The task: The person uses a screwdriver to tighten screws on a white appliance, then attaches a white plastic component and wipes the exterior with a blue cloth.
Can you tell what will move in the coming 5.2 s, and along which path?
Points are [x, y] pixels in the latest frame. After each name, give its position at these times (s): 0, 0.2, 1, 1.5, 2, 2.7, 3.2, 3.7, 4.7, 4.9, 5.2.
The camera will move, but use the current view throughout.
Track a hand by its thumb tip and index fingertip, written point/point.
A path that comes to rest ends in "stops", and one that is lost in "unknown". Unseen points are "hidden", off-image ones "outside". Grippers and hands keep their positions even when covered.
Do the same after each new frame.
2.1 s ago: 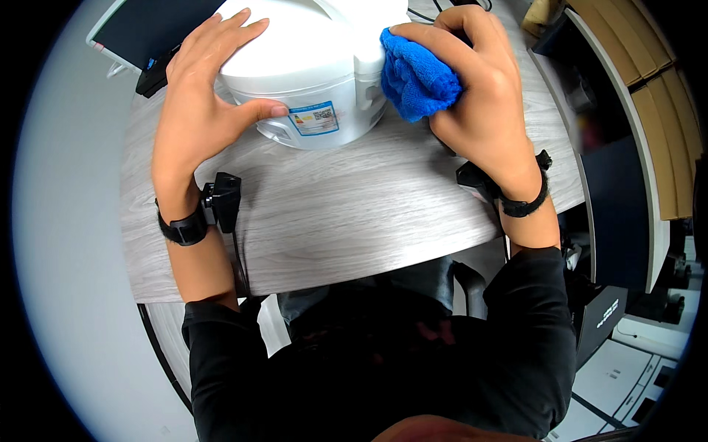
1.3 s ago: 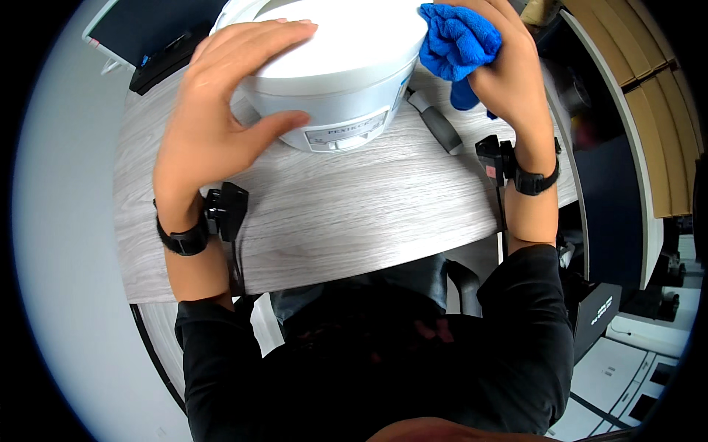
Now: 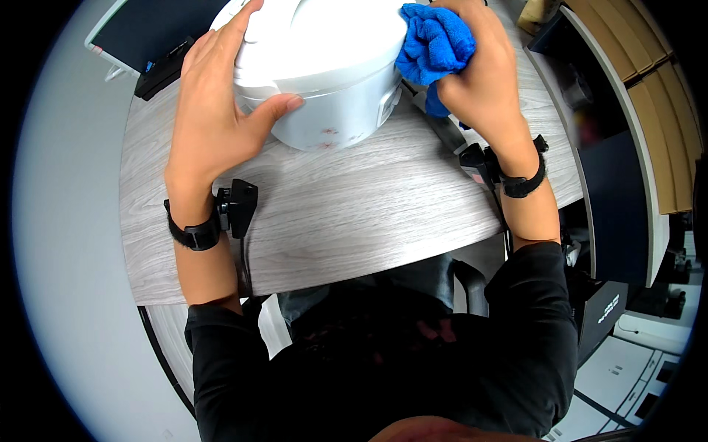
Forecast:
white rice cooker: [319, 61] [320, 64] [310, 58] [303, 59] [307, 55] [313, 57] [312, 65] [316, 66] [304, 66] stops
blue cloth: [434, 46] [423, 64] [434, 56] [385, 15] [376, 11] [431, 13] [371, 54] [425, 38] [353, 78] [386, 46] [423, 42]
left hand: [300, 109]/[266, 7] [308, 107]/[279, 6] [342, 104]/[305, 14] [357, 97]/[311, 9] [349, 96]/[309, 14] [350, 95]/[305, 14] [344, 97]/[309, 11] [327, 99]/[300, 15] [281, 97]/[280, 21] [270, 108]/[265, 28] [259, 109]/[255, 25]
right hand: [438, 46]/[429, 10] [421, 65]/[410, 28] [438, 53]/[409, 11] [385, 66]/outside [361, 24]/outside outside [364, 83]/[344, 23] [406, 29]/outside [347, 95]/[318, 85] [392, 62]/[376, 10] [398, 20]/outside

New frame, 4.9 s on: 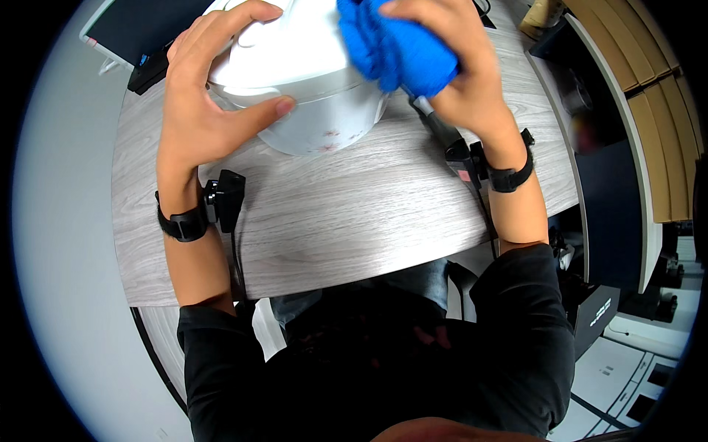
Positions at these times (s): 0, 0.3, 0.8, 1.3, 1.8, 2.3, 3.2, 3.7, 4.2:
white rice cooker: [306, 64] [307, 62] [290, 60] [299, 64] [293, 64] [292, 67] [297, 69] [303, 69] [296, 69]
blue cloth: [396, 46] [432, 43] [346, 72] [417, 48] [385, 47] [393, 111] [370, 126] [352, 137] [394, 105]
left hand: [268, 106]/[267, 21] [257, 107]/[256, 17] [272, 109]/[300, 52] [245, 122]/[260, 68] [264, 93]/[279, 36] [286, 86]/[281, 29] [289, 77]/[281, 26] [303, 77]/[296, 27] [282, 75]/[272, 24]
right hand: [400, 63]/[388, 8] [408, 19]/outside [367, 102]/[324, 46] [401, 25]/outside [392, 73]/outside [400, 115]/[355, 94] [376, 133]/[334, 106] [363, 139]/[323, 114] [405, 117]/[365, 82]

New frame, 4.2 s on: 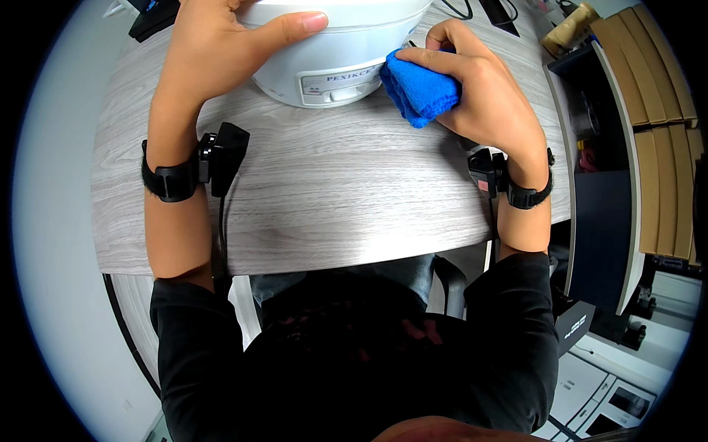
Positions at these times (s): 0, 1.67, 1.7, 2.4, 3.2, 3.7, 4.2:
white rice cooker: [332, 28] [344, 36] [344, 36] [329, 32] [336, 37] stops
blue cloth: [420, 88] [369, 136] [369, 136] [425, 104] [416, 94] [425, 91] [369, 119]
left hand: [316, 31]/outside [349, 35]/outside [351, 35]/outside [295, 25]/outside [321, 33]/outside [318, 31]/outside [330, 26]/outside
right hand: [427, 103]/[397, 59] [358, 129]/[330, 109] [358, 129]/[330, 109] [432, 98]/[396, 74] [421, 95]/[389, 68] [430, 92]/[403, 59] [376, 109]/[341, 89]

